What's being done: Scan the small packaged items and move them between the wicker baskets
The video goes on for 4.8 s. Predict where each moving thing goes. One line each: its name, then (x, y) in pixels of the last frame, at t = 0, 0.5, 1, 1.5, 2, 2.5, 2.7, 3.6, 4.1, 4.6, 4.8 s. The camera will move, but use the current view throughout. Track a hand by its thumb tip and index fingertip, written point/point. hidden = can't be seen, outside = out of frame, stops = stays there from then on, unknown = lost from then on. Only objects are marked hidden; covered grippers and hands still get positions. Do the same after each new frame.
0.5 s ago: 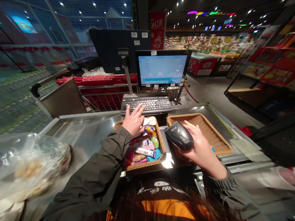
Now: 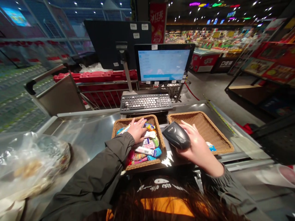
black handheld barcode scanner: (176, 136) (192, 137) (232, 139) (232, 134) (231, 131) (224, 130) (218, 129) (180, 128) (173, 131) (165, 132) (162, 133)
flat pink candy box: hidden hidden (191, 132) (191, 132) (191, 133) (199, 116) (190, 110) (154, 107) (148, 110) (133, 123) (127, 128)
left hand: (144, 137)/(146, 131) (162, 133)/(165, 127) (185, 129)/(192, 125) (191, 135)/(191, 129) (188, 134)/(190, 128) (191, 119)/(192, 111) (182, 113)/(185, 104) (146, 112)/(148, 100) (140, 117)/(141, 105) (126, 129)/(126, 121) (122, 134)/(121, 127)
right hand: (178, 146)/(175, 132) (191, 146)/(192, 131) (226, 146)/(232, 133) (227, 140)/(233, 130) (227, 138)/(231, 127) (220, 137)/(225, 125) (213, 137)/(219, 123) (181, 138)/(179, 124) (175, 140)/(172, 126) (166, 142)/(163, 131) (163, 143)/(159, 132)

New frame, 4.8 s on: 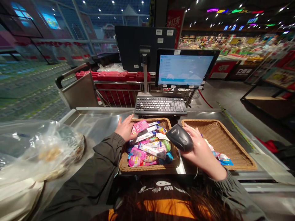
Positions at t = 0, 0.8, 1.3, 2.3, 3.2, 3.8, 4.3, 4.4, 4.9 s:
black handheld barcode scanner: (180, 138) (217, 140) (253, 146) (258, 142) (262, 143) (229, 143) (203, 145) (200, 146) (193, 143)
flat pink candy box: (140, 128) (135, 129) (132, 129) stops
small pink and blue candy bottle: hidden hidden hidden (212, 148) (225, 130) (197, 111) (171, 116) (169, 117) (158, 124)
left hand: (137, 133)/(136, 127) (174, 133)/(175, 122) (201, 138)/(198, 131) (216, 149)/(210, 144) (221, 130)/(222, 127) (190, 113)/(191, 111) (167, 120)/(166, 116) (164, 121)/(164, 117) (155, 127)/(154, 124)
right hand: (181, 148)/(177, 137) (212, 149)/(217, 133) (245, 152)/(256, 139) (251, 146)/(257, 137) (254, 148)/(264, 137) (223, 152)/(228, 134) (202, 155)/(200, 137) (199, 156)/(197, 138) (193, 153)/(190, 139)

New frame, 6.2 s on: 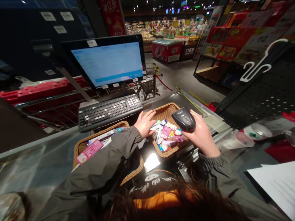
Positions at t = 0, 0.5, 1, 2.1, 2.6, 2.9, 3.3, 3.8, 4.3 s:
black handheld barcode scanner: (184, 120) (202, 116) (201, 115) (176, 111) (143, 126) (139, 132) (137, 136) (136, 137) (139, 142)
rounded pink candy container: (178, 139) (178, 139) (179, 137) (136, 95) (107, 103) (103, 107) (102, 110) (109, 135) (126, 156)
left hand: (154, 131)/(156, 123) (174, 142)/(179, 137) (176, 139)/(178, 135) (130, 102)/(130, 95) (102, 111)/(101, 104) (96, 115)/(95, 107) (95, 119)/(94, 110) (106, 140)/(105, 133) (122, 160)/(126, 150)
right hand: (181, 128)/(184, 115) (198, 124)/(204, 110) (198, 122)/(203, 109) (175, 122)/(174, 107) (148, 137)/(139, 124) (145, 142)/(133, 127) (143, 146)/(131, 129) (141, 149)/(132, 136) (143, 152)/(136, 140)

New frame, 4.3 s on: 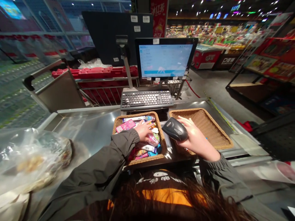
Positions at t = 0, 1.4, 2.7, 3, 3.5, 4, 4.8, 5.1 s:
black handheld barcode scanner: (175, 129) (233, 128) (204, 117) (192, 121) (187, 124) (174, 125) (172, 127) (197, 124)
long pale pink candy case: hidden hidden (172, 94) (160, 94) (154, 97) (139, 110) (131, 131) (132, 131)
left hand: (149, 141)/(153, 135) (193, 146)/(195, 143) (167, 98)/(167, 93) (155, 100)/(154, 93) (150, 103)/(150, 97) (138, 115)/(134, 110) (138, 136)/(138, 127) (166, 136)/(167, 128)
right hand: (178, 139)/(173, 127) (229, 135)/(235, 122) (202, 128)/(204, 110) (193, 130)/(191, 114) (187, 134)/(183, 119) (176, 135)/(172, 122) (172, 136)/(169, 125) (194, 134)/(197, 119)

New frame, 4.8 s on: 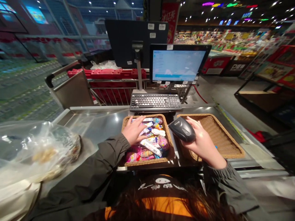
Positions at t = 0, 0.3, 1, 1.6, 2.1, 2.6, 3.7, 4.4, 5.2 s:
black handheld barcode scanner: (182, 130) (208, 129) (252, 138) (246, 132) (243, 133) (250, 133) (201, 125) (191, 126) (176, 128)
flat pink candy box: (212, 131) (212, 131) (212, 131) (212, 131) hidden hidden (174, 96) (164, 99) (143, 125)
left hand: (147, 136)/(147, 127) (175, 138)/(176, 131) (200, 138)/(197, 131) (206, 144)/(204, 139) unknown
right hand: (182, 139)/(180, 128) (205, 139)/(208, 124) (244, 144)/(251, 133) (240, 139)/(247, 126) (239, 140)/(244, 128) (243, 139)/(250, 128) (200, 134)/(199, 120) (192, 136)/(189, 123) (176, 138)/(174, 127)

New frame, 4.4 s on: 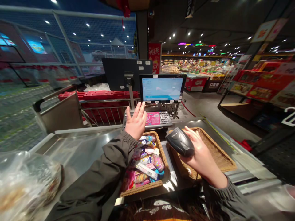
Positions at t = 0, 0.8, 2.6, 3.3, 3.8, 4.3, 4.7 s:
black handheld barcode scanner: (180, 142) (167, 145) (220, 141) (229, 142) (217, 136) (188, 138) (183, 142)
flat pink candy box: (153, 118) (137, 144) (123, 149) (123, 149) (123, 149) hidden hidden
white and blue candy stick: hidden hidden (190, 147) (199, 144) (187, 111) (166, 112) (161, 115)
left hand: (144, 121)/(148, 115) (130, 151)/(132, 143) (191, 155)/(192, 155) (194, 146)/(193, 144) (185, 118)/(184, 117) (161, 120)/(162, 119) (155, 124)/(156, 122)
right hand: (182, 152)/(178, 139) (169, 155)/(165, 145) (219, 149)/(220, 137) (225, 150)/(228, 139) (216, 144)/(215, 133) (192, 147)/(186, 134) (187, 152)/(181, 139)

